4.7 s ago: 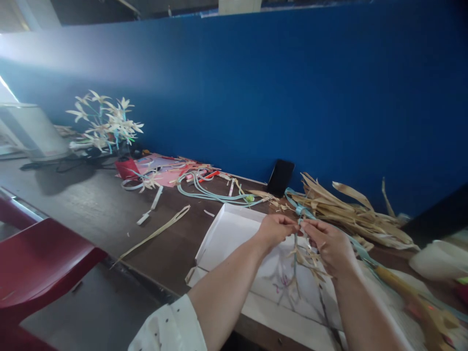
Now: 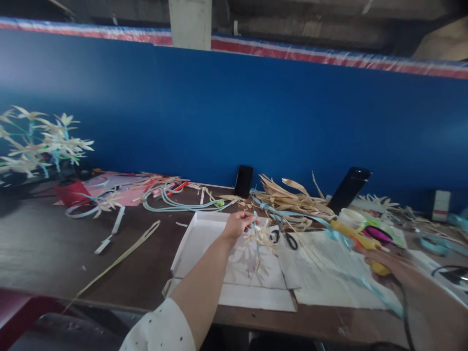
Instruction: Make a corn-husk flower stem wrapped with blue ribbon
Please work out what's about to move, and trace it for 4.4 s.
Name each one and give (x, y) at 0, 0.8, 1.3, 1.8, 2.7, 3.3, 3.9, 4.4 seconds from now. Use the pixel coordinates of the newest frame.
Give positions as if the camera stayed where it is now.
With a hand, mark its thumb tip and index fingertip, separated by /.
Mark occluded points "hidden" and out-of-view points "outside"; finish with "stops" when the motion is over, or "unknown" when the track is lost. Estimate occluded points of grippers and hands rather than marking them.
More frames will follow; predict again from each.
yellow hot glue gun: hidden hidden (291, 221) (289, 224) (288, 224) (288, 225) (289, 226) (313, 216)

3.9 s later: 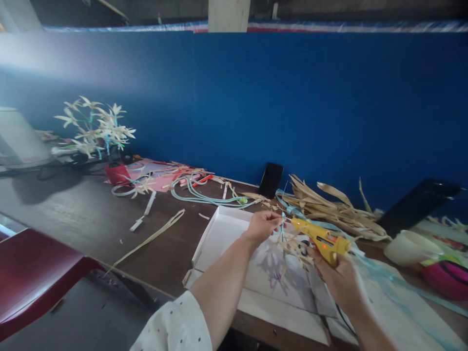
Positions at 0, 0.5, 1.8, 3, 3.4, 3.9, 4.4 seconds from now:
yellow hot glue gun: (324, 239) (363, 235) (309, 207) (306, 208) (305, 208) (308, 209) (309, 208)
right hand: (308, 251)/(318, 267) (329, 239)/(331, 237) (292, 219)/(295, 216) (292, 222)/(293, 217) (289, 223)/(293, 216) (292, 221)/(293, 216) (292, 220)/(293, 216)

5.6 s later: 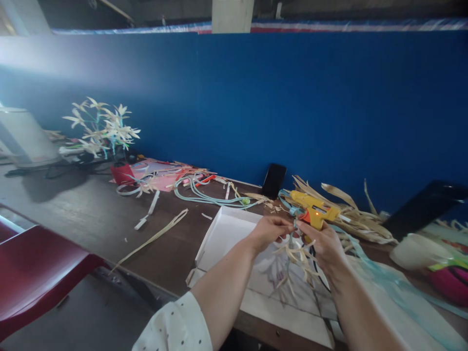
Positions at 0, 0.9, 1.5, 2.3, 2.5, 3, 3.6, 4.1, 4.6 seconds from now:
corn-husk flower stem with blue ribbon: (294, 249) (294, 246) (295, 244) (278, 226) stops
yellow hot glue gun: (315, 208) (315, 210) (320, 209) (316, 221) stops
left hand: (297, 227)/(295, 230) (297, 226)/(295, 229) (296, 227)/(296, 229) (277, 208)/(279, 210) stops
right hand: (296, 221)/(299, 216) (294, 222)/(297, 213) (303, 217)/(301, 214) (303, 228)/(304, 228) (302, 227)/(305, 231) stops

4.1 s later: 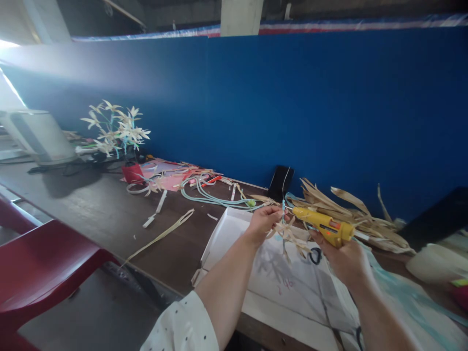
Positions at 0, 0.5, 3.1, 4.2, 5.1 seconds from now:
corn-husk flower stem with blue ribbon: (286, 229) (286, 229) (292, 244) (293, 246) (292, 248)
yellow hot glue gun: (326, 226) (326, 226) (448, 321) stops
left hand: (285, 211)/(287, 213) (285, 211)/(286, 212) (295, 221)/(294, 224) (301, 229)/(300, 233) (303, 231)/(302, 234)
right hand: (312, 232)/(316, 238) (312, 234)/(316, 236) (335, 232)/(336, 227) (303, 220)/(300, 220) (306, 225)/(303, 227)

